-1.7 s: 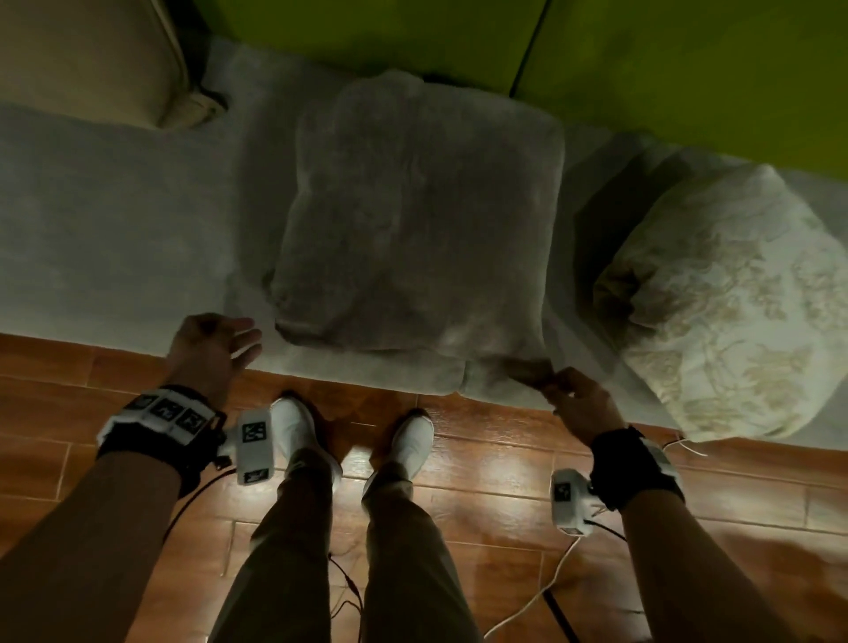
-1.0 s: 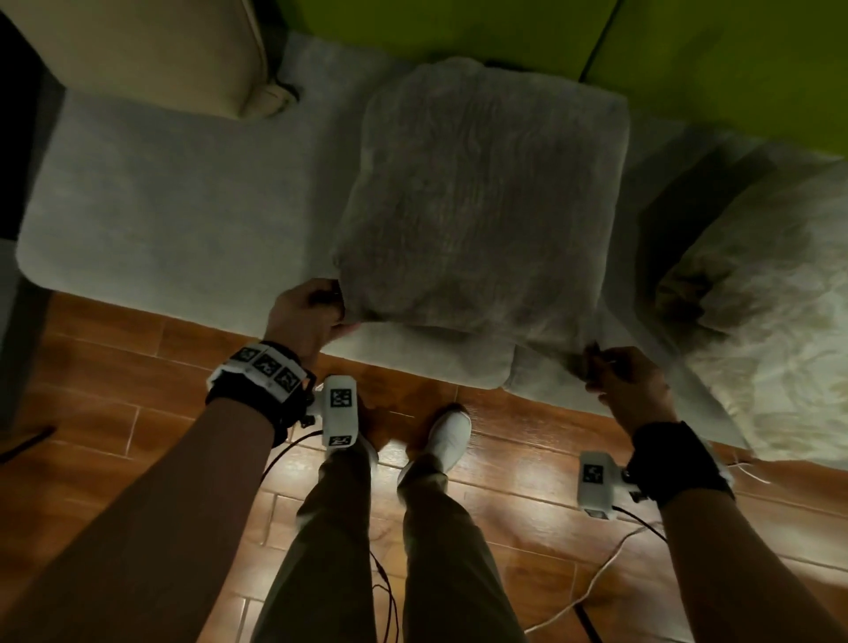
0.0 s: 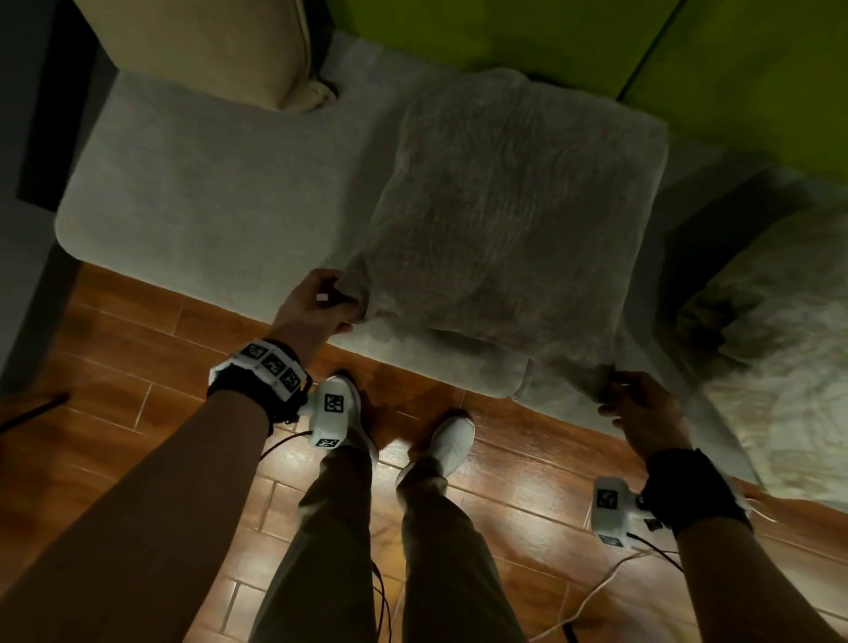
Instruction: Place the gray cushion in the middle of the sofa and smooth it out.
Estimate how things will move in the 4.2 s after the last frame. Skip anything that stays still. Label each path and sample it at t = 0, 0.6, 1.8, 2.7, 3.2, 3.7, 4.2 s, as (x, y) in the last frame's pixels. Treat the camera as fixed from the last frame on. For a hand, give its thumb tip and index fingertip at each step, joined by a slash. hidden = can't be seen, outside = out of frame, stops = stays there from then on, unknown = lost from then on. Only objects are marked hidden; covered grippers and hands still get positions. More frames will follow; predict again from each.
gray cushion: (511, 219) (504, 217) (508, 215) (514, 212) (502, 225) (494, 211) (491, 220)
left hand: (355, 306)/(352, 282) (342, 290)/(340, 274) (509, 276)/(501, 207) (509, 276)/(498, 212) (445, 312)/(433, 260) (448, 292)/(441, 238) (421, 334)/(371, 277)
right hand: (612, 383)/(607, 377) (614, 384)/(610, 380) (515, 282)/(556, 247) (513, 298)/(553, 251) (500, 304)/(549, 260) (460, 296)/(489, 238) (445, 351)/(485, 270)

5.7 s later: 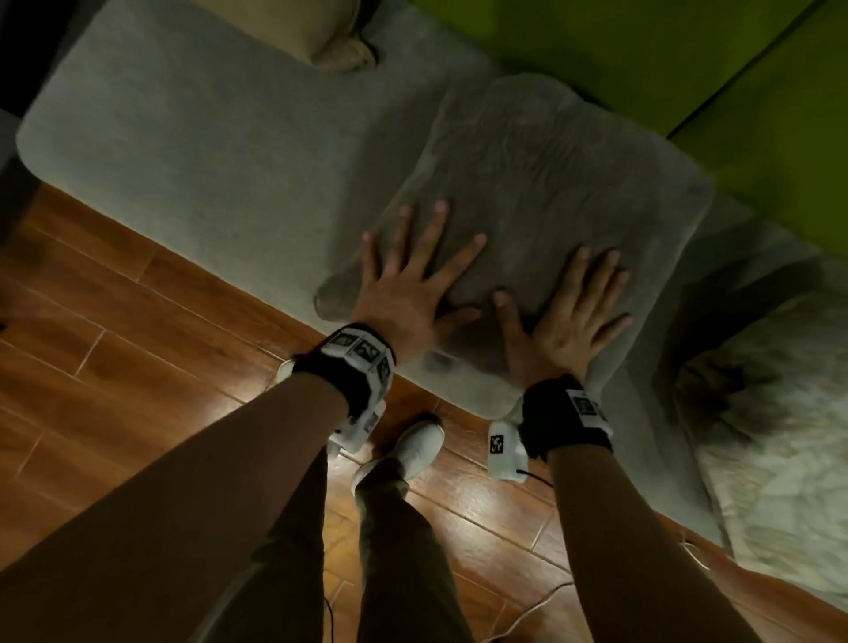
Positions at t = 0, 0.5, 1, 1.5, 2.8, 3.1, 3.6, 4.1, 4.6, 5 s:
gray cushion: (537, 228) (528, 236) (540, 233) (518, 233) (552, 239) (529, 231) (535, 228) (520, 243) (507, 251) (529, 244)
left hand: (478, 315)/(476, 236) (446, 367)/(449, 269) (486, 346)/(510, 278) (419, 358)/(431, 297) (549, 172)/(554, 113) (526, 187)/(534, 130) (522, 89)/(510, 97) (472, 106)/(466, 116) (422, 117)/(427, 117) (474, 124)/(464, 120)
right hand: (500, 293)/(591, 250) (470, 385)/(551, 305) (515, 354)/(579, 305) (520, 446)/(558, 393) (632, 234)/(649, 178) (597, 233)/(623, 187) (680, 203)/(683, 199) (683, 201)/(672, 220) (650, 222)/(636, 225) (747, 213)/(734, 212)

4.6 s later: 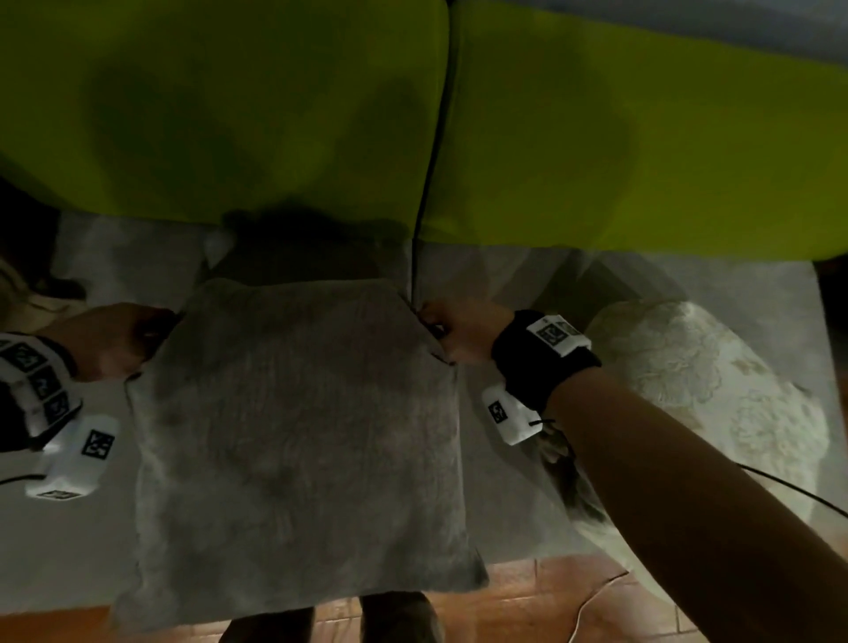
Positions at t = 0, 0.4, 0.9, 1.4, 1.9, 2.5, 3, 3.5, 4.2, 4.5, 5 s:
gray cushion: (302, 437) (317, 427) (322, 418) (342, 431) (320, 440) (317, 448) (322, 450) (313, 457) (326, 440) (325, 436) (320, 414)
left hand: (145, 348)/(159, 335) (194, 344)/(188, 336) (210, 296)/(215, 302) (218, 319)/(205, 346) (166, 358)/(159, 373) (147, 318)/(144, 327) (153, 324)/(138, 327) (152, 328)/(139, 313) (114, 248)/(124, 268) (256, 321)/(231, 251) (271, 372)/(263, 309)
right hand: (419, 346)/(415, 343) (504, 284)/(496, 284) (406, 334)/(414, 286) (430, 287)/(439, 291) (423, 286)/(444, 296) (486, 281)/(493, 283) (487, 271)/(500, 278) (460, 307)/(481, 306) (483, 273)/(483, 266) (406, 333)/(394, 281) (375, 356)/(374, 300)

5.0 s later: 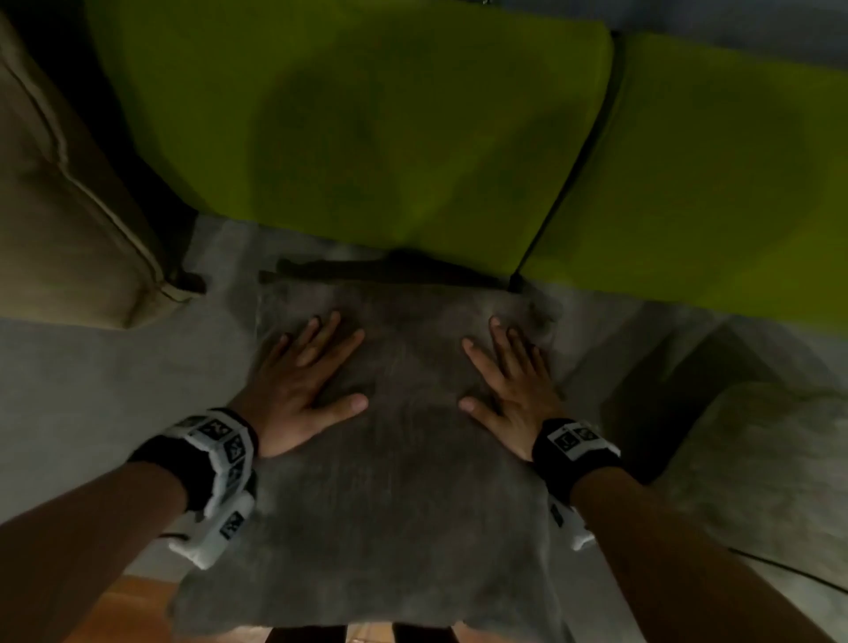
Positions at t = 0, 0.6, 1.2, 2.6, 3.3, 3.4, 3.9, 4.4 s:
gray cushion: (400, 451) (384, 467) (394, 451) (371, 491) (394, 453) (394, 455) (386, 461) (378, 516)
left hand: (362, 400)/(361, 332) (301, 398)/(325, 322) (310, 409)/(324, 351) (283, 550)/(283, 474) (264, 623)/(260, 560) (231, 623)/(242, 563) (156, 605)/(174, 571) (277, 448)/(293, 374)
right hand: (464, 398)/(469, 338) (507, 413)/(506, 329) (508, 401)/(507, 346) (489, 639)/(508, 561) outside/(499, 598) outside/(521, 610) outside (496, 482)/(493, 399)

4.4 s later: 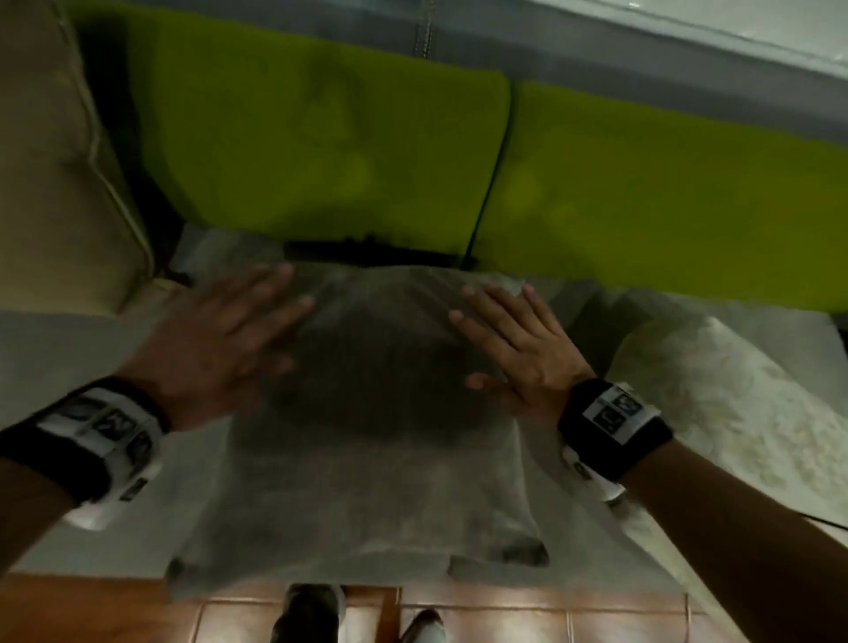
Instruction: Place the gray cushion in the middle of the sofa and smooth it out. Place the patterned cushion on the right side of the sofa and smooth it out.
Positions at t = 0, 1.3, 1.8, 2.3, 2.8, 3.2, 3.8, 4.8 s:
gray cushion: (375, 414) (373, 422) (370, 432) (371, 428) (373, 412) (378, 412) (451, 223) (433, 241)
left hand: (288, 358)/(297, 308) (292, 283)/(309, 274) (257, 243)/(255, 258) (252, 227)/(249, 231) (249, 206)/(235, 203) (282, 321)/(266, 341) (386, 198)/(340, 166) (378, 267)/(351, 239)
right hand: (467, 371)/(458, 313) (481, 310)/(470, 287) (508, 273)/(506, 275) (533, 272)/(527, 277) (556, 259)/(550, 238) (486, 356)/(504, 352) (579, 273)/(608, 210) (533, 294)/(579, 265)

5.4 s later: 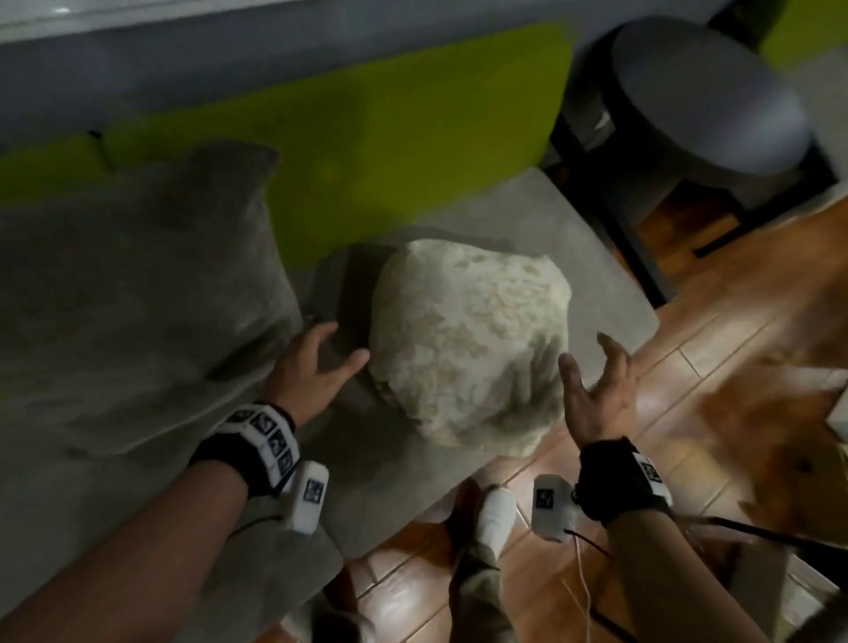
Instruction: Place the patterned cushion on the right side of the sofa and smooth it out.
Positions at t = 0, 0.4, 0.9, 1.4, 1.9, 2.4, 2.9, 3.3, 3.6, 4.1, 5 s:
cream floral patterned cushion: (470, 345) (491, 339) (518, 286) (512, 291) (505, 295) (508, 297) (505, 298) (508, 301) (513, 294) (531, 291) (509, 301)
left hand: (369, 353)/(339, 329) (458, 288)/(404, 286) (500, 304)/(441, 286) (450, 372)/(443, 368) (500, 384)/(498, 369) (489, 391)/(479, 378) (488, 409)/(480, 407) (491, 432)/(466, 432) (471, 406)/(464, 422) (493, 365)/(455, 362) (556, 342)/(508, 313)
right hand: (568, 358)/(599, 339) (580, 334)/(568, 337) (592, 234)/(575, 235) (636, 282)/(631, 279) (591, 327)/(579, 320) (629, 306)/(627, 307) (630, 318)/(622, 328) (637, 312)/(644, 305) (633, 312)/(630, 319) (637, 304)/(625, 279) (576, 363)/(572, 320)

